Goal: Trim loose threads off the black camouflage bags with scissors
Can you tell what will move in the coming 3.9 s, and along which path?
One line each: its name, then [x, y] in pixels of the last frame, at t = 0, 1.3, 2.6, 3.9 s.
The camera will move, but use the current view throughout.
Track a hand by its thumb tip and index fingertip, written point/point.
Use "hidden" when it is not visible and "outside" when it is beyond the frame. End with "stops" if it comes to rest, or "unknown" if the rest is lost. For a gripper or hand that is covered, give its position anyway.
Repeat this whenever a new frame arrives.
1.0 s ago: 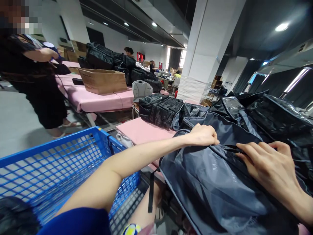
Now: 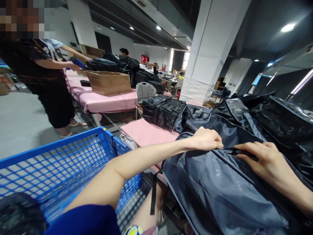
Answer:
black bag with gray lining: [229, 176] [232, 183] [234, 187] [236, 183]
small black thread snips: [235, 151] [242, 161] [279, 189] [287, 196]
left hand: [221, 146]/[219, 150] [231, 153]/[231, 157] [269, 174]/[263, 177] [265, 196]/[254, 190]
right hand: [238, 154]/[235, 149] [260, 163]/[251, 158] [295, 198]/[287, 190] [296, 204]/[283, 195]

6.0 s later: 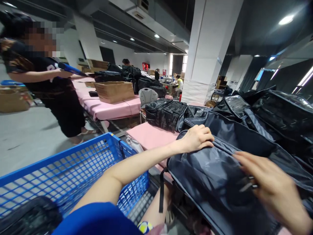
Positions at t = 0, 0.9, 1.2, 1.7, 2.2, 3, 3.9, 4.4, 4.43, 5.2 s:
black bag with gray lining: [232, 171] [226, 172] [226, 172] [225, 170] [227, 171] [228, 171] [227, 172] [228, 172] [228, 172] [234, 178]
small black thread snips: hidden [234, 148] [232, 149] [230, 147] [240, 154] [244, 156] [239, 155] [251, 153] [250, 152] [241, 161]
left hand: [215, 146]/[212, 141] [217, 139]/[213, 141] [218, 139]/[214, 141] [217, 140]/[213, 141] [217, 139]/[214, 141] [217, 140]/[213, 142] [217, 140]/[213, 143] [217, 141]/[213, 143] [217, 141]/[213, 142] [231, 160]/[227, 160]

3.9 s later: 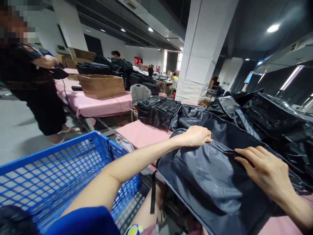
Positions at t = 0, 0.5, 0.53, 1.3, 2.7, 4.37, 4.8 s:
black bag with gray lining: [220, 170] [222, 170] [222, 170] [227, 176] [220, 170] hidden hidden
small black thread snips: [232, 153] [244, 151] [243, 151] [234, 159] [225, 152] hidden [244, 157]
left hand: [211, 139]/[207, 142] [211, 140]/[207, 141] [211, 139]/[208, 141] [225, 158]/[221, 158] [210, 142]/[208, 145] unknown
right hand: [240, 155]/[237, 150] [241, 156]/[238, 152] [242, 157]/[240, 152] [248, 164]/[239, 157] [231, 154]/[229, 150] unknown

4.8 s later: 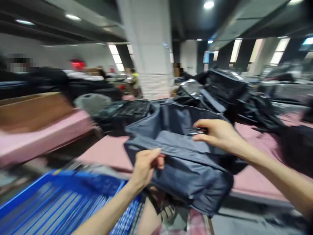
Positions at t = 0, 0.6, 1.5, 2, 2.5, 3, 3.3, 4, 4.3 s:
black bag with gray lining: hidden [183, 151] [182, 153] [184, 153] [184, 153] [183, 154] [181, 153] [182, 159] [186, 163]
small black thread snips: [197, 132] [178, 144] [179, 145] [180, 146] [177, 148] [180, 151] [173, 147] [179, 148] [184, 152]
right hand: [190, 139]/[191, 132] [182, 145]/[180, 141] unknown

